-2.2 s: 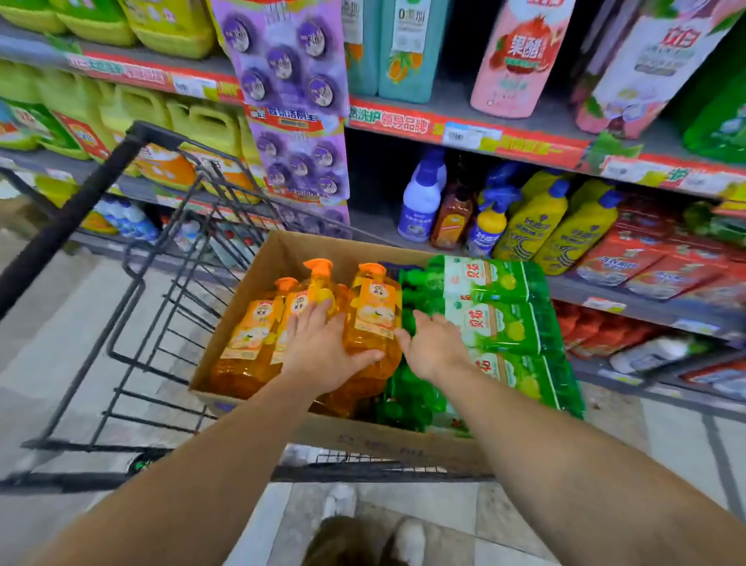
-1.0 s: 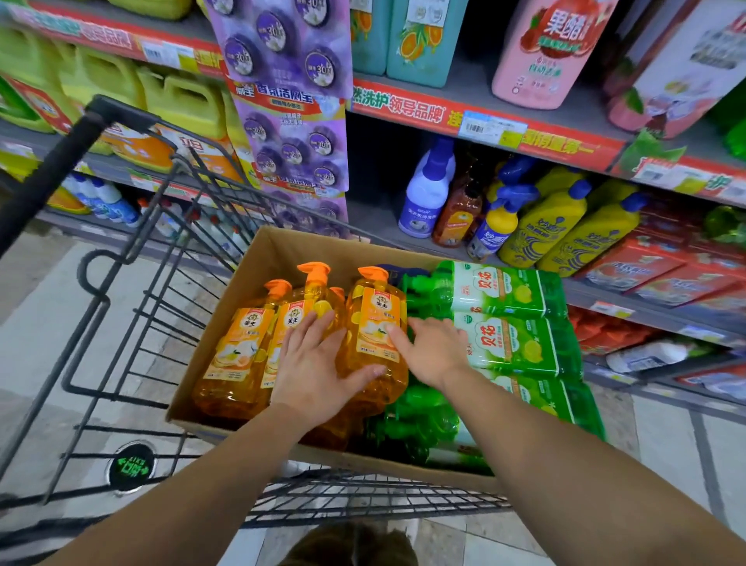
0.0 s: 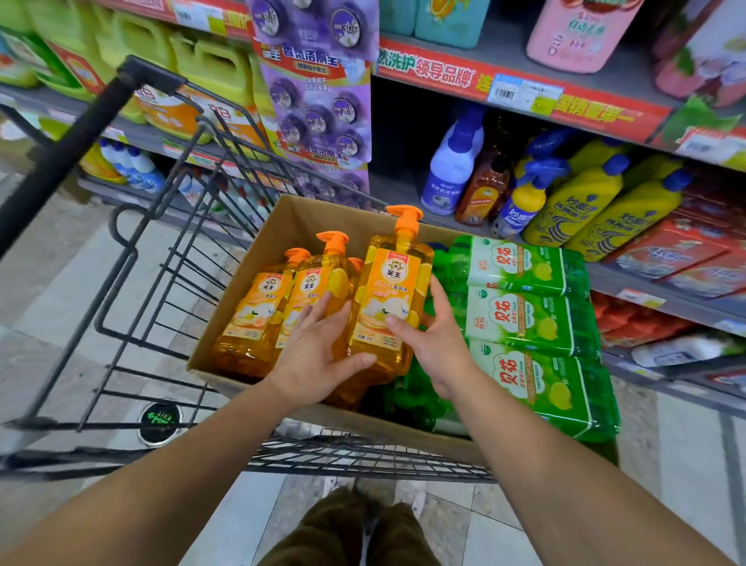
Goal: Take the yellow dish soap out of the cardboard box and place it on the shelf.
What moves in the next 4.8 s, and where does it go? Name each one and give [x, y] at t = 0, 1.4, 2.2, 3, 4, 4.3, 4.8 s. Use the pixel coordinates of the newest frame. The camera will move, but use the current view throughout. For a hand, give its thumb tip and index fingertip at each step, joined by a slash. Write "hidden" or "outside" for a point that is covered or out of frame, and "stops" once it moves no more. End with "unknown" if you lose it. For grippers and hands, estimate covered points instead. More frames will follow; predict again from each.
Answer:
yellow dish soap pump bottle: [388, 296] hidden hidden outside outside outside outside
left hand: [372, 354]/[354, 297] outside outside outside outside outside outside

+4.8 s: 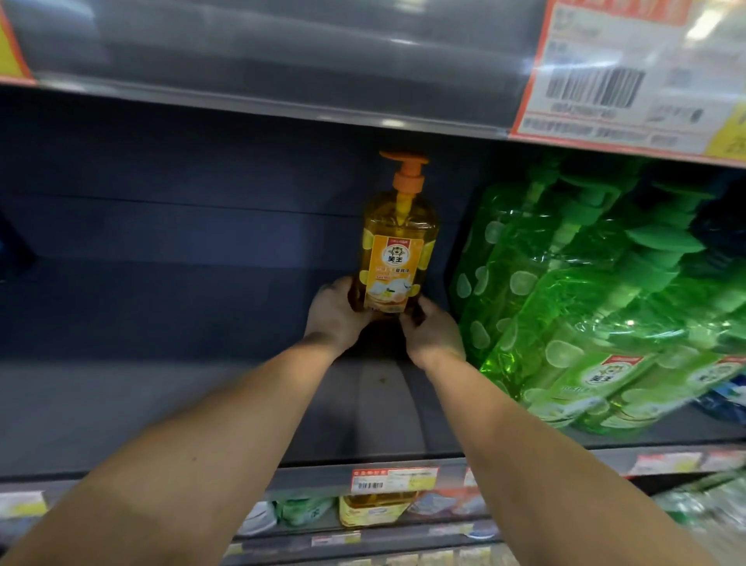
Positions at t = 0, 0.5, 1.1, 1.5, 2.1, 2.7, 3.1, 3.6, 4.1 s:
left hand: [380, 311]/[366, 289] [310, 328]/[286, 300] unknown
right hand: [403, 307]/[410, 291] [337, 342]/[345, 314] unknown

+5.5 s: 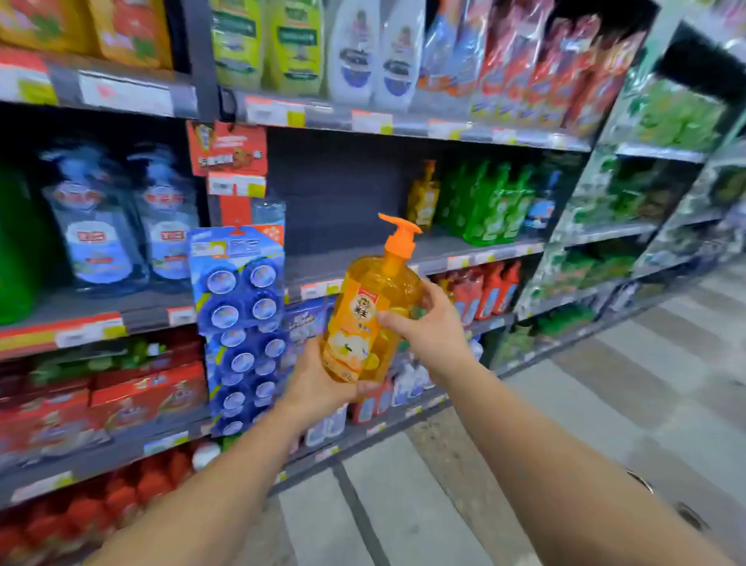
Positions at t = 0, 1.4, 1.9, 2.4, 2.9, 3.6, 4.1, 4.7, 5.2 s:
yellow dish soap pump bottle: [423, 198] [423, 198] [427, 197] [425, 197] [427, 194] [436, 190] hidden hidden hidden
yellow dish soap pump bottle: [372, 309] [411, 207] [408, 200] [411, 193] [410, 192] [413, 191] hidden hidden hidden
left hand: [382, 394]/[346, 349] [414, 238]/[396, 228] [412, 223]/[391, 221] [409, 218]/[393, 212] [407, 218]/[391, 213] [389, 225]/[369, 219] [182, 404]/[125, 423] outside unknown
right hand: [377, 319]/[402, 287] [413, 208]/[415, 187] [435, 221]/[437, 216] [426, 221]/[425, 219] [424, 219]/[424, 218] [397, 226]/[395, 216] [197, 387]/[168, 368] outside outside

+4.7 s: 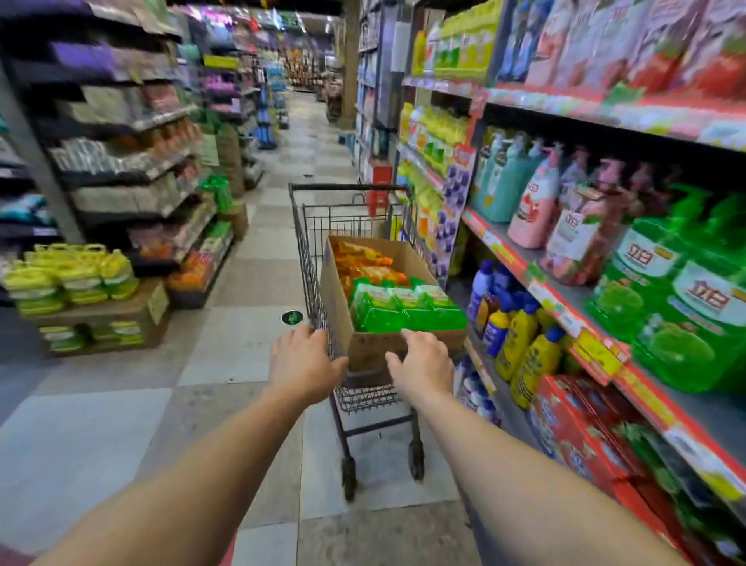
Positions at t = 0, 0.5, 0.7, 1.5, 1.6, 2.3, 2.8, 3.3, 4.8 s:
yellow dish soap pump bottle: [375, 277] [375, 277] [375, 277] [375, 269] [375, 272] [378, 269] [393, 225] [467, 238] hidden
left hand: [347, 353]/[324, 330] [355, 276]/[337, 263] [352, 263]/[338, 253] [371, 262]/[361, 260] [374, 265]/[361, 268] [368, 274]/[366, 278] [381, 246]/[385, 241] [446, 281]/[463, 256] unknown
right hand: [389, 348]/[404, 327] [406, 274]/[417, 267] [409, 268]/[420, 262] [384, 262]/[397, 264] [384, 266]/[402, 270] [374, 268]/[402, 275] [389, 234]/[421, 228] [463, 252]/[487, 247] unknown

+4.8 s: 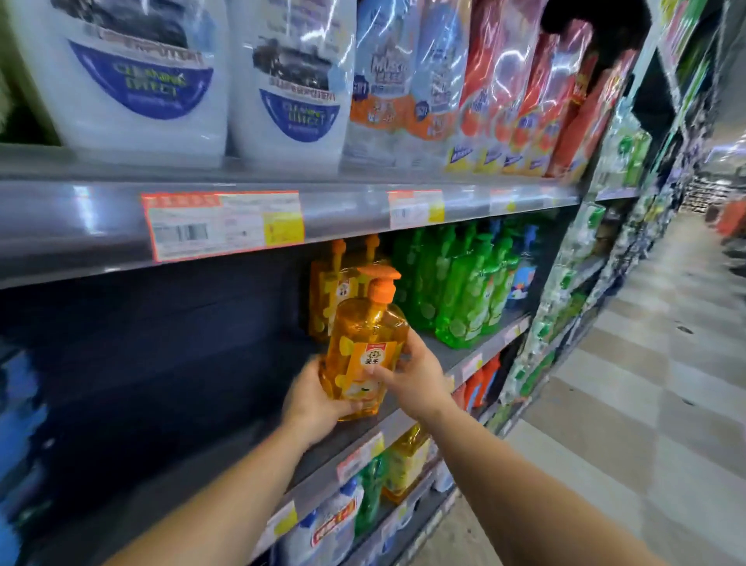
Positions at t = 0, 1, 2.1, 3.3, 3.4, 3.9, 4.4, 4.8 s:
yellow dish soap pump bottle: [365, 350] [398, 292] [392, 287] [397, 288] [400, 285] [391, 301] stops
left hand: [368, 406]/[336, 359] [394, 328]/[370, 315] [362, 329]/[330, 306] [392, 334]/[370, 315] [387, 332]/[364, 315] outside unknown
right hand: [363, 368]/[379, 329] [399, 320]/[396, 306] [390, 319]/[389, 301] [401, 315]/[398, 310] [405, 313]/[408, 305] [213, 552]/[183, 512] unknown

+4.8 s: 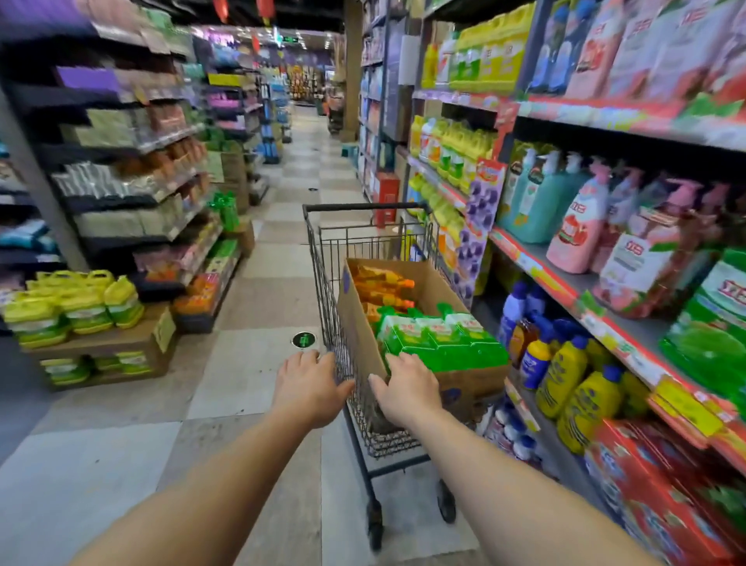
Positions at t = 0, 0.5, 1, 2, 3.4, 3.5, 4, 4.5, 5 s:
left hand: [354, 377]/[331, 355] [386, 273]/[369, 262] [374, 266]/[365, 258] [372, 281]/[371, 268] unknown
right hand: [370, 374]/[387, 357] [407, 276]/[417, 271] [398, 274]/[411, 278] [386, 271]/[409, 283] unknown

